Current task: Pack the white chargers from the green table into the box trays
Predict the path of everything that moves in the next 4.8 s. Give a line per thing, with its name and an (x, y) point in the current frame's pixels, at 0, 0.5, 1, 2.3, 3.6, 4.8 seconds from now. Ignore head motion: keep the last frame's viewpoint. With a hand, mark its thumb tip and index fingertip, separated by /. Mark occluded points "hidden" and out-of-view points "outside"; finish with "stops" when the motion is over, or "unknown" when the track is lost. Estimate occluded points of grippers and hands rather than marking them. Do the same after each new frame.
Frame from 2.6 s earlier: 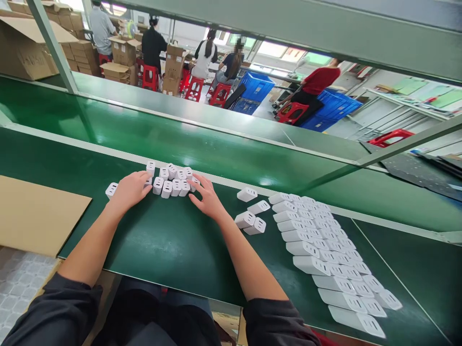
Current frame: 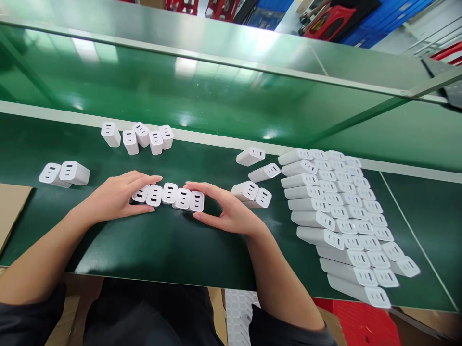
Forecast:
left hand: (153, 208)/(160, 179) (151, 207)/(160, 176) (156, 210)/(161, 180) (144, 208)/(141, 186) (131, 252)/(163, 191) (141, 216)/(155, 178)
right hand: (194, 213)/(185, 184) (173, 212)/(167, 190) (177, 206)/(170, 195) (167, 226)/(158, 209) (155, 255)/(143, 235) (169, 220)/(159, 200)

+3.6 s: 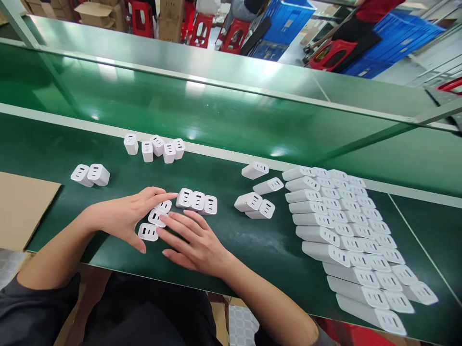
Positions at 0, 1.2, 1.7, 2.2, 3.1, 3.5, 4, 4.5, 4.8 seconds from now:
bunch of white chargers: (90, 175) (90, 175) (90, 175) (90, 175) (90, 175) (89, 178) (98, 179) (129, 198) (129, 198)
bunch of white chargers: (188, 205) (183, 201) (183, 201) (187, 200) (178, 203) (177, 202) (179, 202) (181, 203) (185, 203)
left hand: (143, 248)/(176, 194) (153, 216)/(168, 183) (153, 215)/(169, 185) (165, 213)/(176, 188) (166, 207)/(169, 180) (91, 189)/(91, 153) (111, 189)/(114, 170) (132, 173)/(130, 145) (137, 154)/(134, 127)
right hand: (165, 252)/(155, 232) (179, 221)/(172, 202) (180, 222)/(172, 202) (193, 211)/(192, 187) (185, 210)/(182, 193) (184, 210)/(181, 194) (184, 210)/(180, 193) (184, 212)/(180, 192) (206, 200)/(195, 181)

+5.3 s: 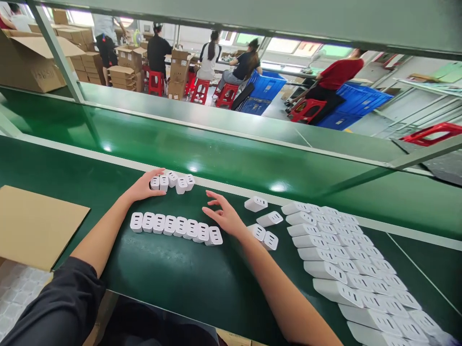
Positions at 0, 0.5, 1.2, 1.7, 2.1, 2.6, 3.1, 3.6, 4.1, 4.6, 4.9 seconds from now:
bunch of white chargers: (172, 183) (174, 183) (176, 185) (176, 186) (172, 182) (178, 281) (175, 281) stops
left hand: (164, 193)/(163, 170) (166, 190)/(165, 176) (169, 193)/(172, 173) (168, 194)/(169, 182) (169, 190)/(168, 174) (174, 289)/(180, 261) (150, 291)/(151, 246) (150, 286)/(154, 247) (152, 282)/(157, 250) stops
right hand: (204, 207)/(205, 191) (193, 190)/(186, 176) (190, 200)/(184, 177) (180, 195)/(180, 179) (172, 190)/(174, 176) (180, 293)/(183, 263) (189, 304)/(193, 264) (191, 299)/(193, 266) (188, 295)/(191, 263) (188, 297)/(195, 262) (181, 298)/(189, 265)

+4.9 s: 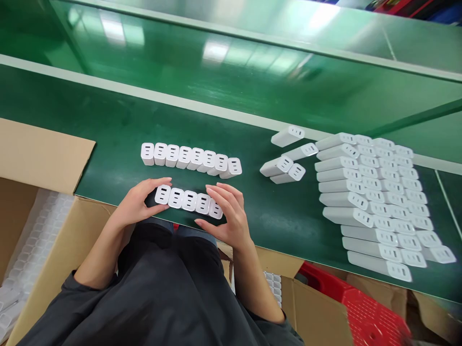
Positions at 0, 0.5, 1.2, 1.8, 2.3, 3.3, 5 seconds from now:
bunch of white chargers: (188, 201) (180, 198) (182, 198) (190, 199) (169, 199) (25, 259) hidden
white charger: (203, 204) (268, 200) (295, 186) stops
left hand: (167, 205)/(171, 179) (165, 203)/(168, 179) (173, 210)/(176, 179) (195, 214)/(197, 187) (162, 187)/(177, 183) outside (42, 239)/(38, 213)
right hand: (195, 215)/(206, 188) (265, 210)/(302, 191) (224, 217)/(234, 192) (189, 211)/(205, 180) (192, 222)/(220, 193) (29, 266)/outside (217, 153)/(214, 138)

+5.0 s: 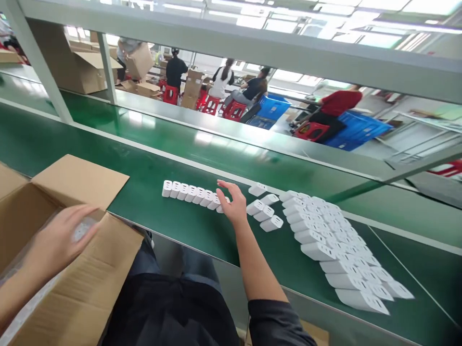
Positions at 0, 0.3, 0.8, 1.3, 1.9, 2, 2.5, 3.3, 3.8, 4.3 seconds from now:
bunch of white chargers: (178, 190) (191, 193) (164, 192) (71, 231) outside outside outside hidden hidden hidden
bunch of white chargers: (209, 199) (215, 201) (212, 200) (214, 203) (214, 203) (214, 203) (214, 203) (214, 203) (218, 202) (186, 189)
left hand: (98, 226)/(99, 208) (192, 196)/(195, 180) (161, 173)/(170, 181) (44, 214)/(81, 207) (58, 322)/(71, 285) (61, 319)/(73, 290) (53, 325)/(67, 285) (203, 207)/(201, 187) (224, 209)/(222, 195) (183, 171)/(193, 182)
right hand: (219, 189)/(217, 181) (224, 190)/(221, 183) (199, 200)/(199, 187) (82, 239)/(54, 222) (17, 300)/outside outside (2, 287)/outside (238, 197)/(233, 194) (231, 197)/(221, 197) (203, 203)/(208, 181)

